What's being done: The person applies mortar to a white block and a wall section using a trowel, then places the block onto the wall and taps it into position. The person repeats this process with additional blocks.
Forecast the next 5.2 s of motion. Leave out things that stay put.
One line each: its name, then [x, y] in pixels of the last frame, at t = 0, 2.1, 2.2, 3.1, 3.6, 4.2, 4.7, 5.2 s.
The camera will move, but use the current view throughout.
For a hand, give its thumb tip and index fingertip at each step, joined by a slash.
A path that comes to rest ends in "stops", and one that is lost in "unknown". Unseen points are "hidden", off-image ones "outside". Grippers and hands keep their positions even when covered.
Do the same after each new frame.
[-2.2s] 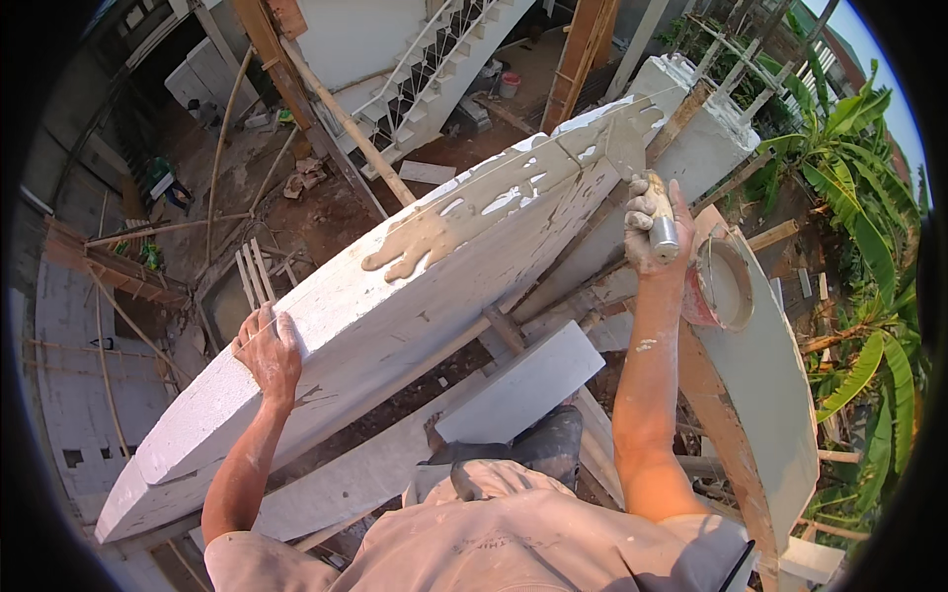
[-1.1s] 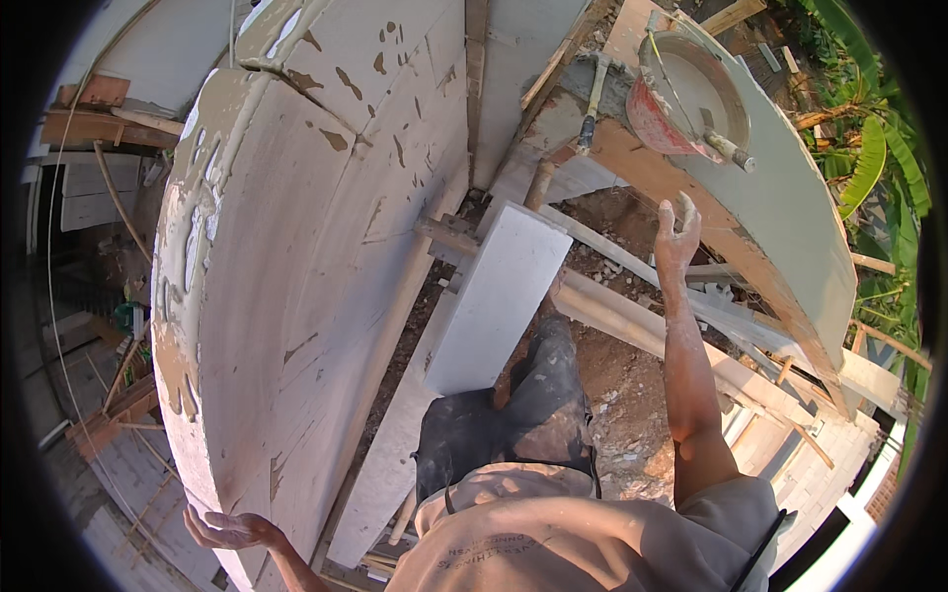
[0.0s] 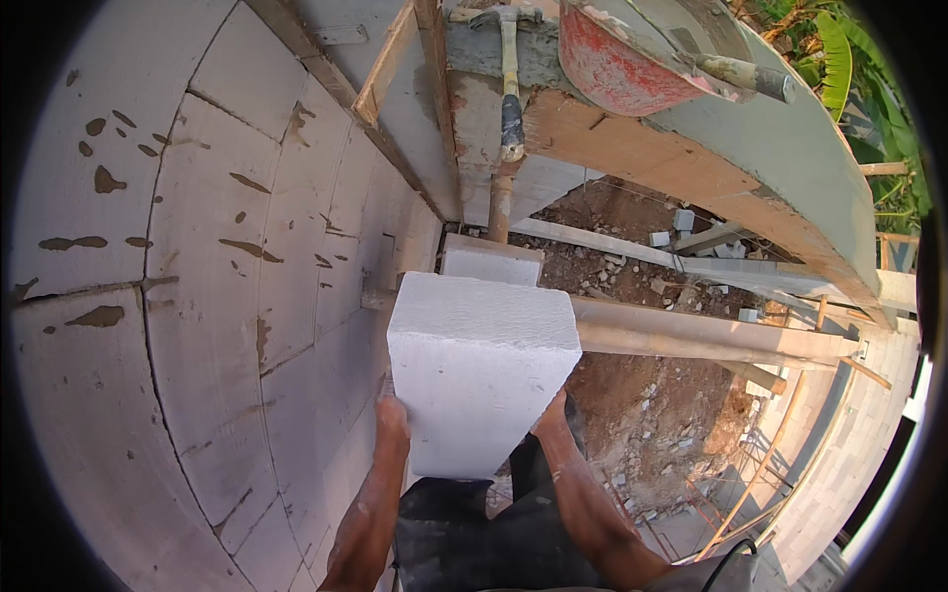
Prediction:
white concrete block: [477, 377] [499, 551] [496, 545] [484, 572] [498, 572] [481, 590] [482, 581] [478, 570]
claw hammer: [510, 74] [510, 74] [510, 74] [671, 413] [668, 506] [671, 577] [668, 583] [647, 588]
left hand: [384, 376]/[395, 366] outside/[352, 510] outside/[359, 518] [419, 565]/[380, 518] [428, 547]/[380, 481] [404, 571]/[347, 506] [399, 565]/[340, 496] [396, 556]/[337, 481]
right hand: [542, 369]/[525, 357] [549, 285]/[553, 276] [536, 237]/[554, 232] [630, 421]/[634, 417] [642, 471]/[651, 447] [642, 500]/[645, 504] [634, 503]/[635, 500] [619, 515]/[629, 506]

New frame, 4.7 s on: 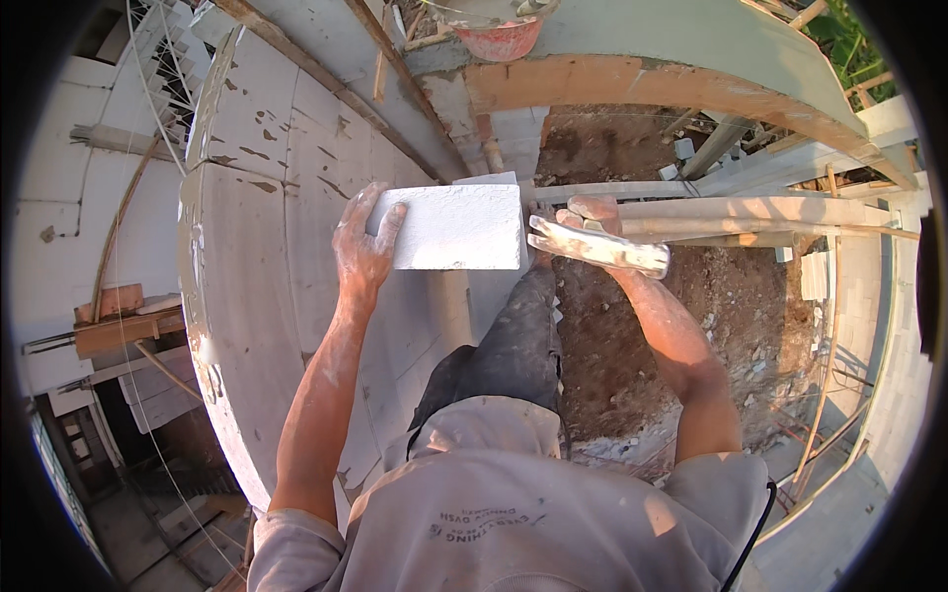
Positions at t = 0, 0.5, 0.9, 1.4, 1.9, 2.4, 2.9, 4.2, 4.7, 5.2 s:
claw hammer: [597, 246] [558, 226] [671, 245] [562, 234] [549, 239] [585, 248] [632, 271] [632, 289] [662, 298] [562, 275]
right hand: [566, 224]/[569, 226] [551, 225]/[564, 227] [577, 214]/[587, 224] [548, 234]/[555, 228] [544, 230]/[540, 206] [552, 241]/[559, 229] [577, 243]/[572, 237] [564, 240]/[564, 241] [563, 256]/[556, 246] [545, 249]/[561, 259]

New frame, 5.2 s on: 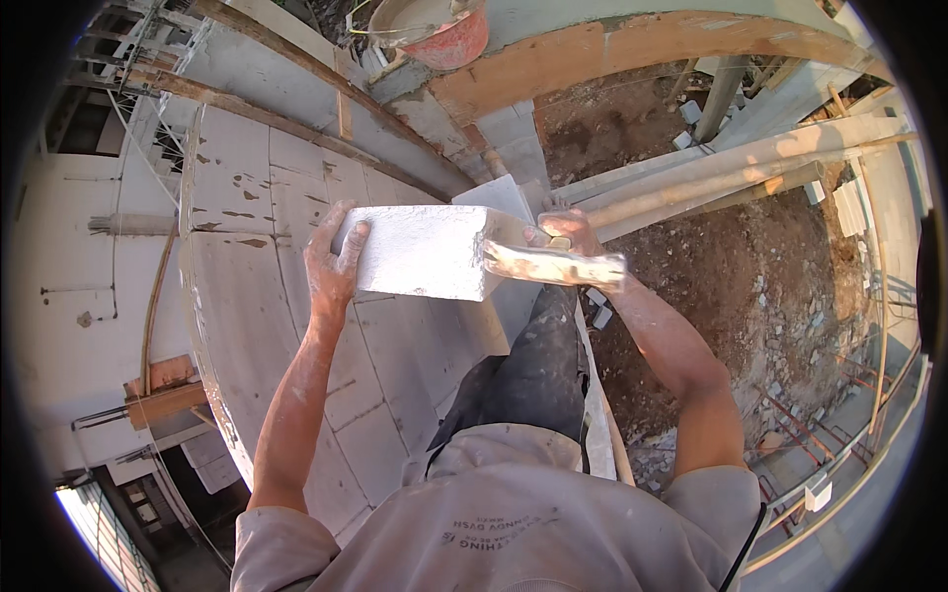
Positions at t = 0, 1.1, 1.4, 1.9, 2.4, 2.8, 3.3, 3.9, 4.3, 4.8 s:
white concrete block: [428, 252] [430, 262] [430, 244] [426, 205] [438, 213] [435, 214] [425, 208] [416, 215] [424, 248] [417, 249]
mortar trowel: [458, 6] [458, 6] [458, 6] [458, 6] outside outside [460, 5] [463, 0] [452, 49] [462, 202]
claw hammer: [554, 265] [551, 268] [599, 179] [533, 29] [508, 34] stops
left hand: [365, 227]/[350, 211] [366, 232]/[350, 218] [381, 235]/[364, 218] [384, 252]/[366, 233] [383, 270]/[374, 251] [378, 261]/[367, 241] [391, 255]/[371, 233] [406, 290]/[373, 222] [401, 285]/[361, 206] [401, 282]/[347, 201]
right hand: [532, 241]/[555, 249] [545, 256]/[554, 262] [593, 218]/[601, 219] [540, 55]/[546, 55] outside [451, 9]/[451, 4] [461, 15]/[467, 15] outside/[476, 4] [483, 22]/[496, 44] [523, 268]/[523, 215]

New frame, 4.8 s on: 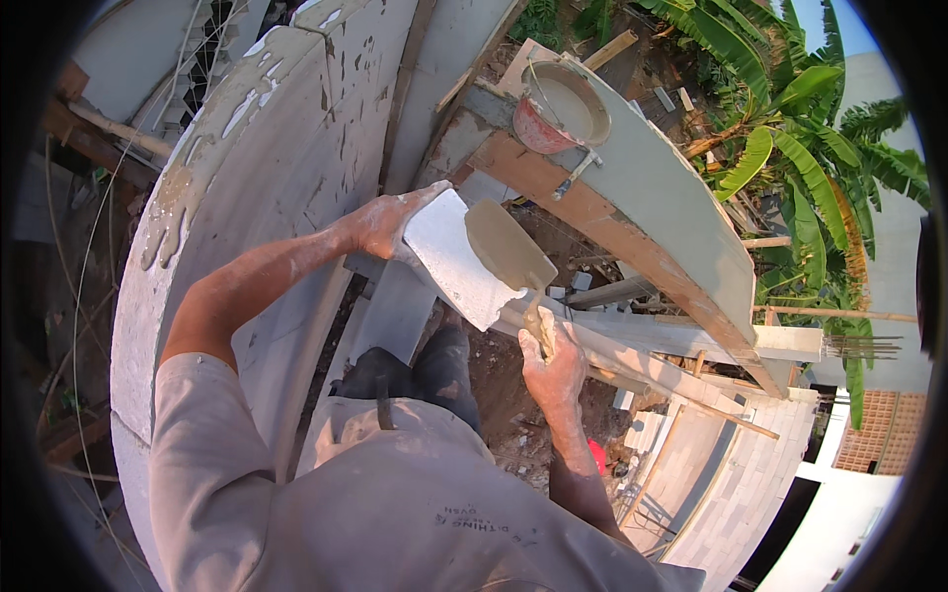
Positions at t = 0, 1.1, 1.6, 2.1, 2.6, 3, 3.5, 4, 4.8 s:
white concrete block: [459, 262] [460, 253] [448, 245] [441, 238] [448, 263] [451, 261] stops
mortar trowel: [523, 274] [488, 306] [403, 270] [454, 320] [607, 324] [585, 115] [610, 138] [544, 318] [598, 199]
left hand: [423, 266]/[446, 182] [405, 243]/[442, 179] [391, 225]/[425, 177] [396, 231]/[433, 175] [393, 242]/[434, 186] [391, 251]/[435, 199] [395, 253]/[436, 197] [406, 241]/[443, 185] [404, 244]/[439, 188]
right hand: [526, 335]/[544, 310] [467, 362]/[493, 342] [387, 324]/[410, 304] [416, 379]/[418, 372] [587, 351]/[584, 347] [585, 143]/[591, 137] [620, 148]/[612, 152] [551, 381]/[563, 350] [589, 259]/[600, 232]

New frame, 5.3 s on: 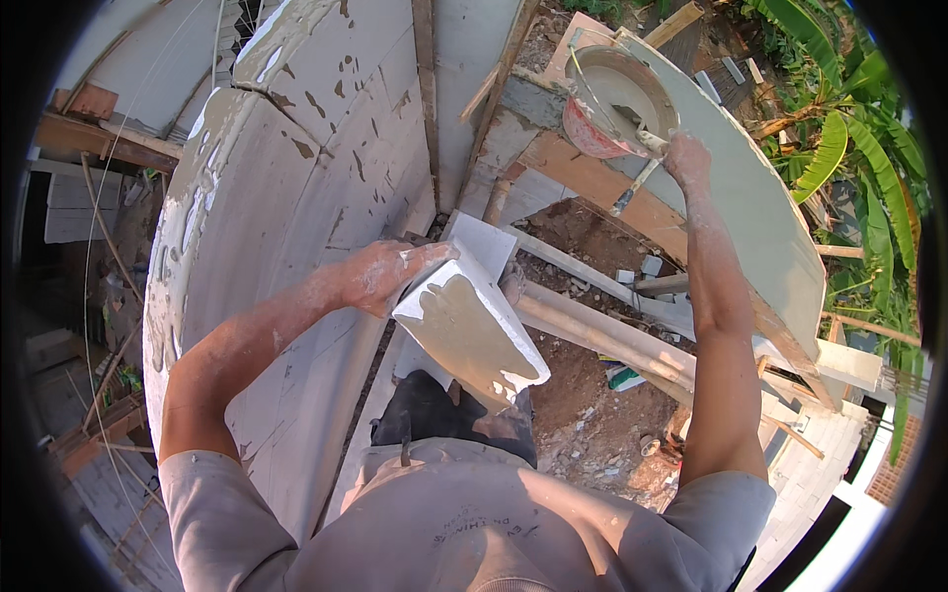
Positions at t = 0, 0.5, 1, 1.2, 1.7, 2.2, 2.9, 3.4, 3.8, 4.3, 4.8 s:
white concrete block: [471, 326] [480, 330] [482, 315] [486, 310] [490, 302] [507, 296] [469, 304] [326, 436] hidden hidden [54, 409]
left hand: [414, 311]/[451, 250] [427, 300]/[462, 248] [447, 312]/[428, 282] [461, 318]/[462, 307] [485, 330]/[485, 315] [483, 364]/[474, 336] [427, 381]/[422, 300] [348, 516]/[278, 453] unknown
right hand: [670, 146]/[673, 140] [551, 243]/[515, 275] [431, 223]/[476, 233] [411, 280]/[465, 270] [436, 300]/[466, 272] [484, 307]/[493, 270] [548, 325]/[464, 303] [586, 419]/[351, 441] unknown

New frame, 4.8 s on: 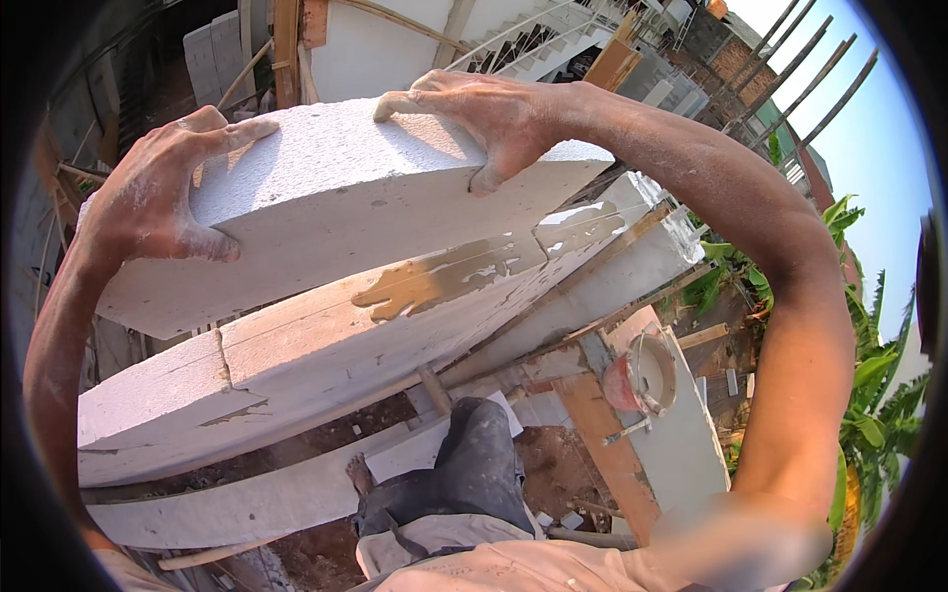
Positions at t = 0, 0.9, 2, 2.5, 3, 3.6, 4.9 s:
white concrete block: [348, 207] [549, 199] [551, 213] [545, 218] [568, 220] [565, 234] hidden
left hand: [223, 258]/[246, 128] [537, 211]/[532, 156] [550, 218]/[544, 176] [557, 222]/[554, 173] [577, 230]/[546, 167] [534, 234]/[535, 161] unknown
right hand: [490, 180]/[392, 113] [624, 201]/[583, 151] [634, 204]/[597, 162] [641, 198]/[602, 154] [687, 258]/[694, 228] [442, 574]/[438, 576] [623, 452]/[621, 456]

